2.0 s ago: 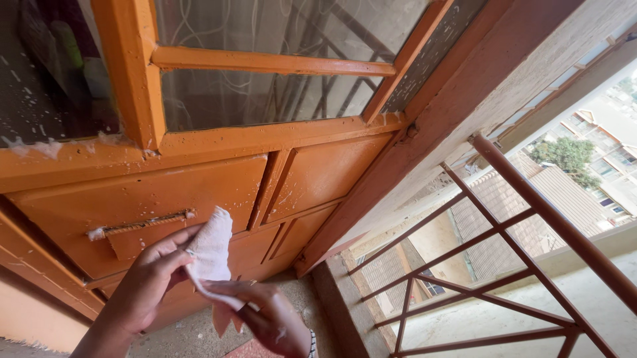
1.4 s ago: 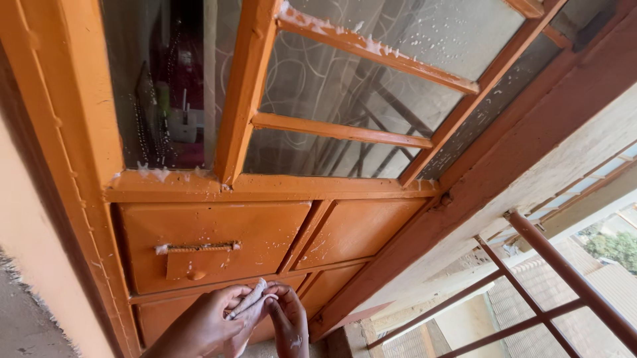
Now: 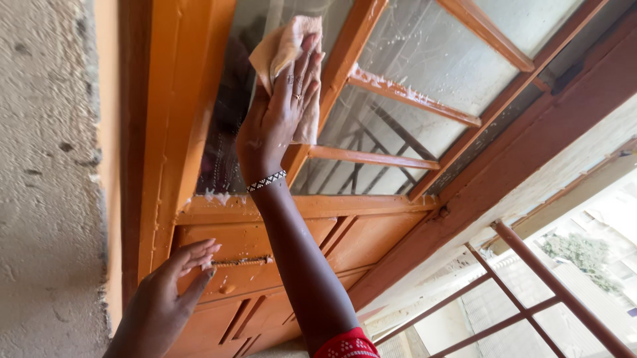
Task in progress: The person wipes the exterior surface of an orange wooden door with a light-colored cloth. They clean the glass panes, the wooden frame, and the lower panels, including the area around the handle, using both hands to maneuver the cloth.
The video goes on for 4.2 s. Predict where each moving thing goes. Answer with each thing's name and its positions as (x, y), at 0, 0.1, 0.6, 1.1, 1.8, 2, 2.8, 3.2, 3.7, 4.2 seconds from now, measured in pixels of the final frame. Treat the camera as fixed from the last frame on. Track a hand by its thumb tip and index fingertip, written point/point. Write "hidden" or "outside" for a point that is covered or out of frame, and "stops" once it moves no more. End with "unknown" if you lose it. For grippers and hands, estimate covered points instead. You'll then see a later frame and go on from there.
light peach cleaning cloth: (291, 75) (287, 80) (250, 127) (239, 187) (243, 217) (267, 220) (293, 275) (285, 272) (264, 289) (301, 195)
left hand: (212, 273)/(212, 241) (208, 273)/(210, 241) (210, 249)/(183, 198) (216, 254)/(197, 201) (223, 273)/(213, 223) (246, 273)/(240, 224) (271, 274)/(267, 245) (266, 287)/(264, 276) (252, 275)/(261, 263) (236, 274)/(245, 257)
right hand: (268, 75)/(297, 51) (262, 80)/(288, 49) (237, 150)/(224, 124) (231, 211)/(208, 193) (239, 239)/(223, 217) (260, 240)/(247, 214) (309, 256)/(297, 250) (296, 272)/(299, 246) (288, 294)/(281, 259) (297, 205)/(301, 203)

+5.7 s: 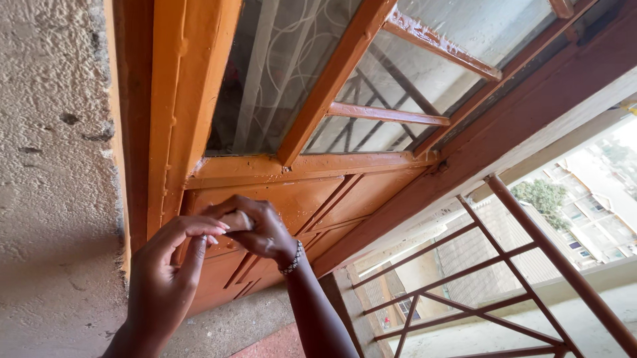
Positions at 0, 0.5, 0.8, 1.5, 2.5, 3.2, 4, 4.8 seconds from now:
light peach cleaning cloth: (237, 222) (259, 211) (247, 224) (302, 177) (262, 168) (218, 176) (198, 182) (265, 179)
left hand: (207, 234)/(217, 233) (239, 232)/(225, 212) (228, 231)/(218, 216) (226, 226)/(220, 195) (216, 234)/(209, 202) (206, 243)/(196, 211) (195, 247)/(186, 218) (223, 247)/(226, 226)
right hand: (219, 227)/(221, 211) (276, 209)/(282, 187) (269, 230)/(274, 199) (292, 182)/(298, 177) (253, 177)/(247, 170) (202, 194)/(200, 186) (193, 192)/(196, 183) (264, 189)/(269, 181)

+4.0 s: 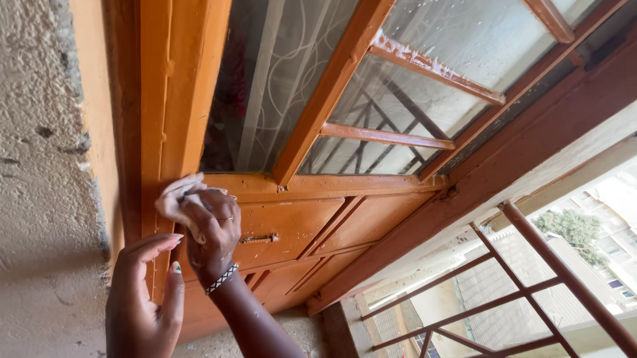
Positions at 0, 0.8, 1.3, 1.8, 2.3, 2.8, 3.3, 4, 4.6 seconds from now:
light peach cleaning cloth: (186, 202) (256, 200) (285, 209) (288, 206) (201, 209) (270, 207) (213, 213) (236, 214) (354, 228)
left hand: (175, 268)/(168, 238) (206, 269)/(210, 248) (217, 269)/(224, 250) (210, 271)/(216, 251) (203, 276)/(209, 255) (192, 285)/(198, 266) (186, 284)/(192, 264) (224, 280)/(228, 270) (239, 286)/(244, 280)
right hand: (180, 212)/(183, 203) (256, 211)/(261, 202) (288, 212)/(294, 203) (288, 210)/(294, 201) (189, 214)/(195, 201) (268, 212)/(270, 208) (215, 222)/(211, 217) (229, 231)/(220, 220) (352, 230)/(354, 221)

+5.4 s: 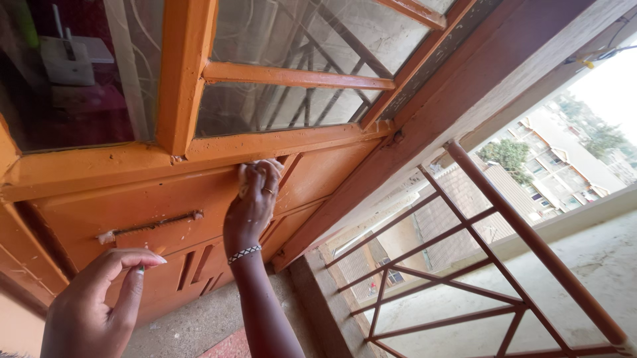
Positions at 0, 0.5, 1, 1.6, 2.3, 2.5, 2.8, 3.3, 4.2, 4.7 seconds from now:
light peach cleaning cloth: (254, 177) (202, 187) (104, 212) (51, 230) (148, 258) (165, 282) (177, 293) (150, 318) (124, 282) (108, 212)
left hand: (142, 265)/(152, 260) (127, 268)/(140, 260) (66, 288)/(81, 276) (25, 308)/(40, 297) (93, 285)/(54, 253) (138, 275)/(113, 257) (151, 288)/(145, 280) (132, 311)/(122, 302) outside outside
right hand: (249, 185)/(250, 164) (184, 197)/(180, 180) (78, 217)/(76, 198) (25, 257)/outside (173, 235)/(165, 220) (185, 257)/(181, 245) (189, 286)/(196, 268) (157, 313)/(173, 288) (110, 294)/(161, 250) (20, 227)/(122, 191)

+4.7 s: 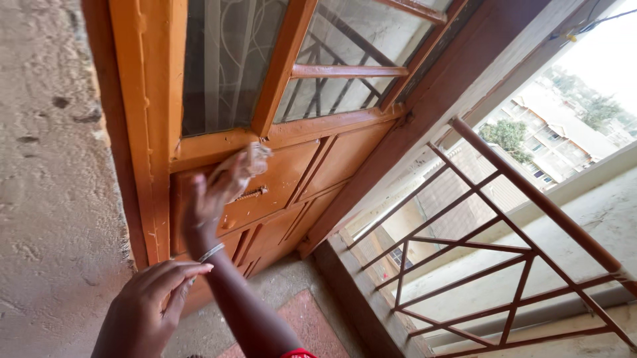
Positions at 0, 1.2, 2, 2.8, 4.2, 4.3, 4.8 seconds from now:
light peach cleaning cloth: (242, 167) (167, 191) (164, 187) (167, 230) (217, 250) (218, 251) (201, 245)
left hand: (193, 278)/(203, 261) (206, 258)/(217, 240) (199, 258)/(182, 232) (188, 293)/(178, 267) (211, 242)/(207, 217) (211, 241)/(207, 222) (192, 242)/(178, 214)
right hand: (198, 175)/(243, 154) (137, 215)/(135, 197) (136, 229)/(143, 200) (150, 257)/(157, 228) (232, 250)/(233, 222) (236, 251)/(236, 223) (207, 236)/(209, 230)

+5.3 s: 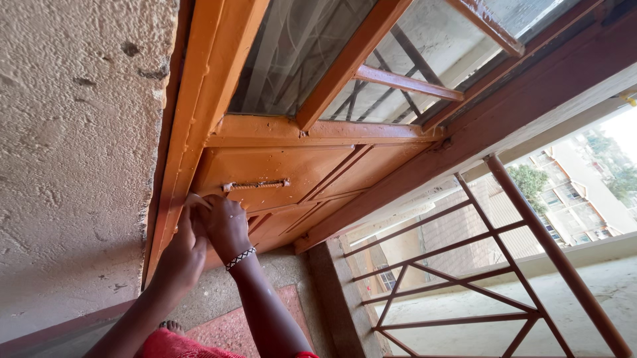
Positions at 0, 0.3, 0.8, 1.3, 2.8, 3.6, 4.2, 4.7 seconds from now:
light peach cleaning cloth: (199, 204) (201, 194) (200, 176) (203, 165) (229, 221) (209, 180) (220, 193) (201, 185)
left hand: (204, 234)/(184, 206) (200, 215)/(182, 192) (202, 206)/(185, 175) (203, 208)/(191, 174) (216, 221)/(219, 203) (213, 225)/(195, 185) (205, 246)/(198, 219) (197, 244)/(183, 213)
right hand: (195, 205)/(202, 206) (196, 191)/(202, 192) (198, 165)/(205, 168) (201, 161)/(207, 154) (231, 231)/(239, 203) (234, 171)/(229, 157) (232, 185)/(231, 163) (211, 176)/(212, 155)

